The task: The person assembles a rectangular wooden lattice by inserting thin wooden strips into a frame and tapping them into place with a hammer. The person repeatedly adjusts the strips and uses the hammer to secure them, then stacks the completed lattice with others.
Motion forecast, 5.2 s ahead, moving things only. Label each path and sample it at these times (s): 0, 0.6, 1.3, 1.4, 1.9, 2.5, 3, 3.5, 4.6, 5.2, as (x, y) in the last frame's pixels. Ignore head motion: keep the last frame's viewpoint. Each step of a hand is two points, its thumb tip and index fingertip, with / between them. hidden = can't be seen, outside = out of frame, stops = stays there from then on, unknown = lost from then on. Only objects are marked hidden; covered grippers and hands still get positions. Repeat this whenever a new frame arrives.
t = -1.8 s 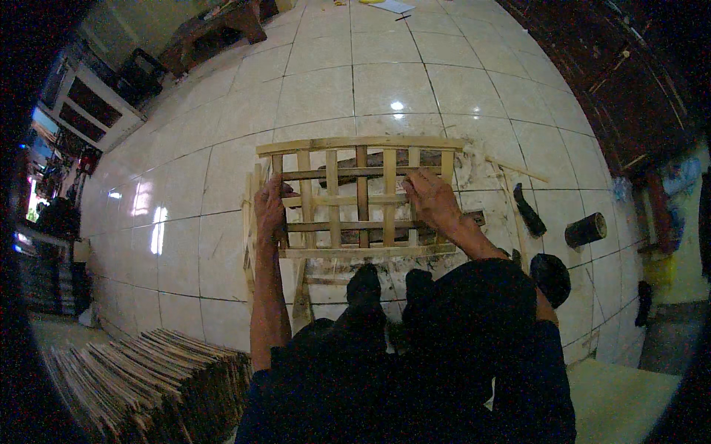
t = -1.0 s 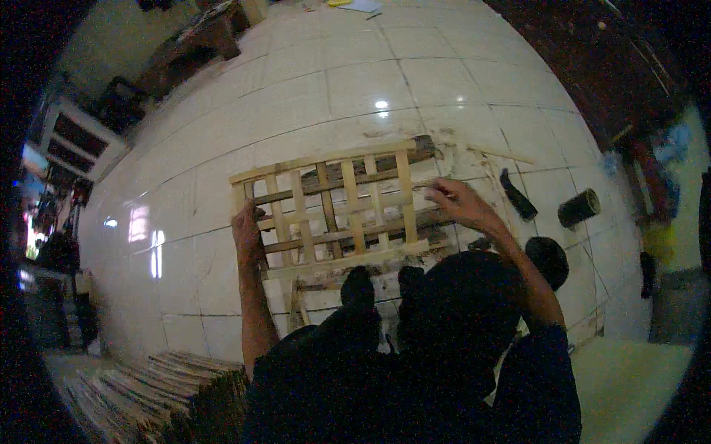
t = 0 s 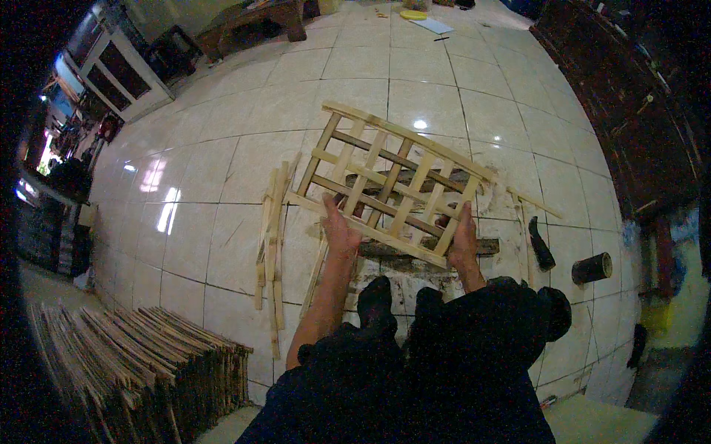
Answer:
woven wooden lattice panel: (389, 184) (387, 185) (147, 203) (94, 167) (64, 364) hidden hidden hidden hidden hidden
bundle of thin wooden strips: (271, 250) (271, 250) (271, 250) (271, 250) (271, 250) (271, 250) (271, 250) (271, 250) (271, 250) (307, 232)
left hand: (334, 200)/(335, 203) (327, 193)/(342, 191) (222, 132)/(188, 119) (157, 126)/(130, 115) unknown
right hand: (470, 204)/(452, 204) (506, 193)/(505, 184) (381, 173)/(362, 142) (379, 173)/(359, 138) (371, 219)/(350, 199) (370, 210)/(357, 192) (371, 207)/(361, 192) (379, 202)/(372, 188) (456, 196)/(449, 184) (439, 216)/(434, 204)

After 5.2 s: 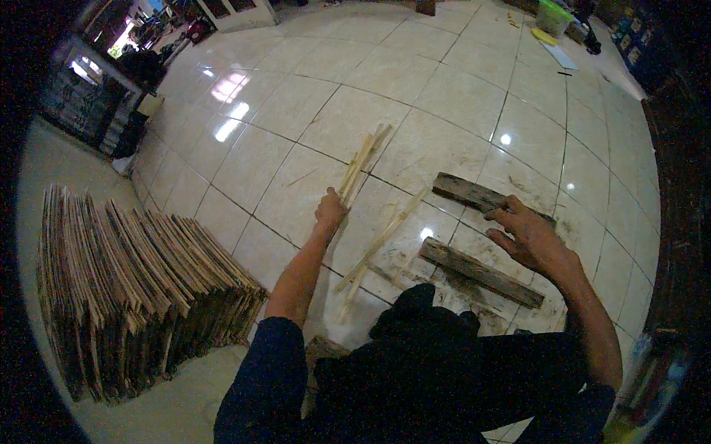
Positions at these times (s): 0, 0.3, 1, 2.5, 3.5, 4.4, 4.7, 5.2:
bundle of thin wooden strips: (347, 191) (335, 197) (431, 114) (452, 167) (447, 164) (141, 56) hidden hidden
left hand: (341, 208)/(333, 198) (336, 191)/(342, 190) (438, 97)/(441, 99) (471, 178)/(461, 140) (472, 175)/(464, 154) unknown
right hand: (494, 234)/(495, 217) (501, 227)/(499, 209) (420, 208)/(437, 192) (467, 223)/(478, 211) (436, 217)/(458, 190) (453, 187)/(449, 165) (470, 192)/(468, 175) (498, 204)/(498, 189)

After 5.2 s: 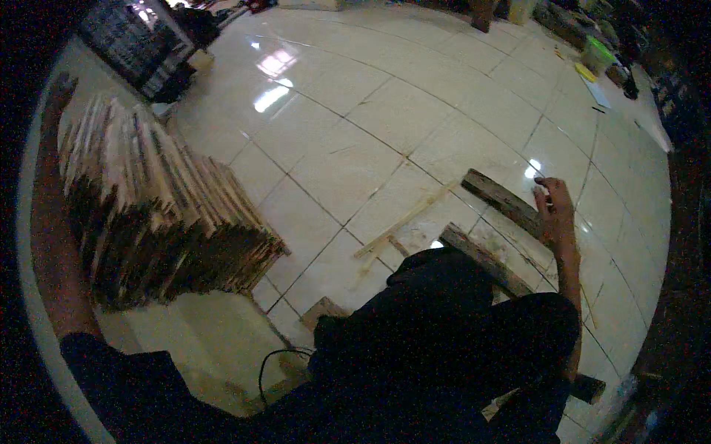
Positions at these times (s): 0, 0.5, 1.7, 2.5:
pair of thin wooden strips: (400, 226) (400, 226) (379, 135) hidden
left hand: (169, 32)/(162, 24) (393, 220)/(387, 193) (383, 149)/(385, 146) unknown
right hand: (531, 194)/(532, 181) (505, 280)/(508, 274) (506, 287)/(505, 287) (536, 216)/(533, 211)

